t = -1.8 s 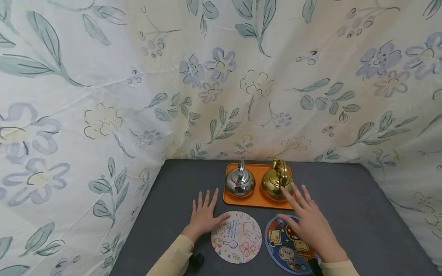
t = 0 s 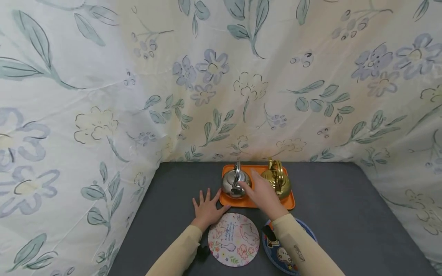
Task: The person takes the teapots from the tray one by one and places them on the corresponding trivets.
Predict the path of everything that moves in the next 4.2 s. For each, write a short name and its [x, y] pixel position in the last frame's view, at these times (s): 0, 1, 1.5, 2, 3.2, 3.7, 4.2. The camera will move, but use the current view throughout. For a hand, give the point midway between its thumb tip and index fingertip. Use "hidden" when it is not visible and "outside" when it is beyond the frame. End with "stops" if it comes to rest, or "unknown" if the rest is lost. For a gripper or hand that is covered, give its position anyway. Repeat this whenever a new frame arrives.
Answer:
right hand: [246, 176] [238, 170] [237, 170] [237, 173] [242, 171] [243, 173] [248, 173]

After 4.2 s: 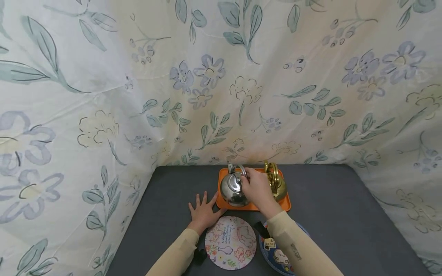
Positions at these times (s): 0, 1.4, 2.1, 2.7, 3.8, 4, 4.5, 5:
silver teapot: [234, 189] [234, 208] [233, 223] [231, 232] [230, 230] [229, 230] [229, 231] [234, 229]
right hand: [243, 174] [244, 195] [241, 211] [239, 220] [235, 219] [234, 219] [234, 216] [253, 193]

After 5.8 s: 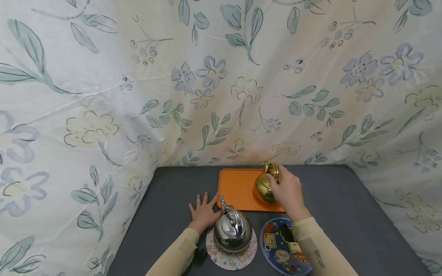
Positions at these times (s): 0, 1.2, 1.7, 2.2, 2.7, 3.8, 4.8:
gold teapot: [270, 186] [268, 186] [270, 185] [271, 190] [274, 193] [284, 207] [287, 222]
right hand: [275, 170] [274, 177] [275, 176] [278, 179] [282, 181] [295, 195] [299, 214]

